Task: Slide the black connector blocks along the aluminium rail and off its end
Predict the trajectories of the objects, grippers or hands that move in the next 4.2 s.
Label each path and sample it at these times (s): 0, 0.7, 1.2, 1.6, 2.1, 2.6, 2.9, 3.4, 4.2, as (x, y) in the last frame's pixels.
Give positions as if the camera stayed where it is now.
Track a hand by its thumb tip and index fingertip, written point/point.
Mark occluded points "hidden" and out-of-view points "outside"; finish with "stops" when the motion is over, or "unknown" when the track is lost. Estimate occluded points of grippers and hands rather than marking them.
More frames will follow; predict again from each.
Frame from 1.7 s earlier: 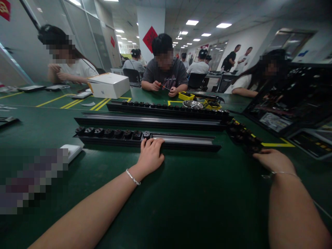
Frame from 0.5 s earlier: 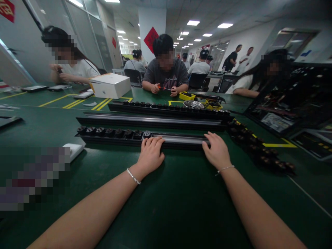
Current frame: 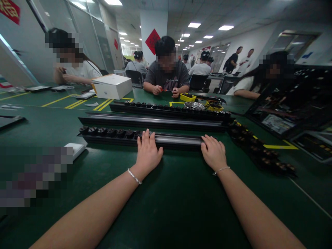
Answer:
black connector block: (151, 135) (152, 135) (155, 136) (157, 137) (157, 136) (158, 137) (158, 137) (161, 137) (162, 137)

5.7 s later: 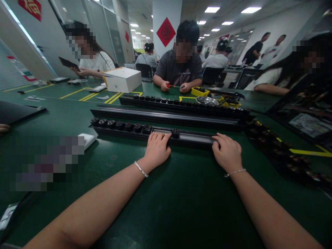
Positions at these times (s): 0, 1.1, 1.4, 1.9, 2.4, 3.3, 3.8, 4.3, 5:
black connector block: (175, 133) (178, 134) (178, 134) (180, 134) (184, 135) (187, 135) (188, 135) (189, 135) (193, 136)
right hand: (215, 142)/(211, 138) (188, 148)/(181, 138) (189, 148)/(182, 138) (191, 147)/(184, 139) (194, 147)/(187, 139) (195, 146)/(189, 141) (196, 146)/(190, 141) (197, 146)/(191, 140) (197, 145)/(195, 142)

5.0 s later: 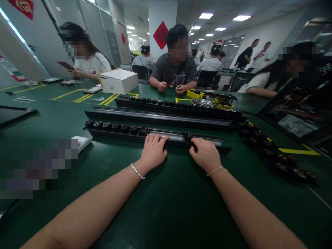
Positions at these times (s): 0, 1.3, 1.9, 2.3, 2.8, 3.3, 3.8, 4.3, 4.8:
black connector block: (188, 137) (195, 138) (197, 138) (198, 138) (201, 138) (202, 139) (204, 139) (206, 139) (208, 139)
right hand: (193, 146)/(190, 143) (190, 138)/(192, 133) (192, 137)/(193, 136) (194, 138)/(195, 135) (196, 138)/(198, 135) (197, 138)/(199, 136) (200, 139)/(201, 138) (202, 139)/(203, 137) (203, 139)/(205, 137)

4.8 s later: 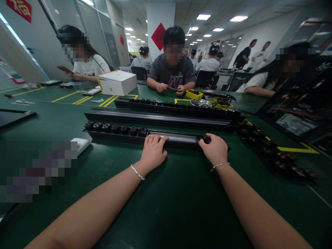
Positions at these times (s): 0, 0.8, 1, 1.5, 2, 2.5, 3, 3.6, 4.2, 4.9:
black connector block: (207, 139) (211, 139) (212, 139) (213, 139) (217, 140) (220, 140) (223, 140) (224, 139) (227, 140) (246, 142)
right hand: (202, 139)/(204, 137) (206, 140)/(207, 138) (207, 140)/(208, 138) (209, 140)/(210, 137) (211, 140)/(213, 138) (214, 141)/(216, 138) (216, 142)/(218, 139) (216, 141)/(223, 135) (219, 142)/(225, 136) (238, 143)/(243, 137)

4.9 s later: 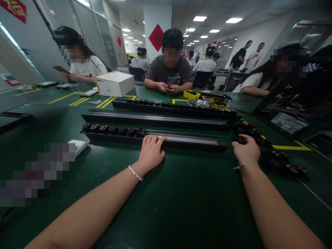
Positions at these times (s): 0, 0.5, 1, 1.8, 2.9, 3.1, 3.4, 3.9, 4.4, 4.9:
black connector block: (242, 140) hidden hidden (317, 191) stops
black connector block: (141, 133) (141, 133) (141, 133) (142, 133) (148, 133) (149, 133) (149, 134) (151, 134) stops

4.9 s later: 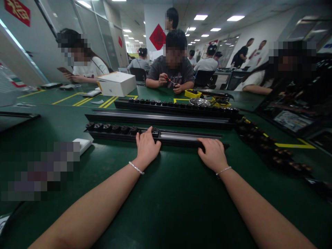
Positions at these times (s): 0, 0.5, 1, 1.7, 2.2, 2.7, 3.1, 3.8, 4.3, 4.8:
black connector block: (155, 132) (158, 133) (159, 133) (163, 133) (166, 133) (167, 134) (168, 134) (171, 134) (174, 134) (174, 134)
left hand: (157, 140)/(151, 127) (157, 142)/(155, 128) (158, 142)/(155, 131) (158, 143)/(158, 133) (159, 143)/(160, 133) (160, 144)/(162, 133) (161, 145)/(163, 134) (162, 145)/(166, 134) stops
right hand: (200, 147)/(197, 140) (200, 147)/(197, 140) (200, 147)/(198, 140) (200, 147)/(197, 140) (200, 147)/(197, 140) (200, 147)/(197, 140) (200, 147)/(197, 140) (197, 147)/(196, 138) (171, 135)/(177, 130) (171, 134)/(174, 133)

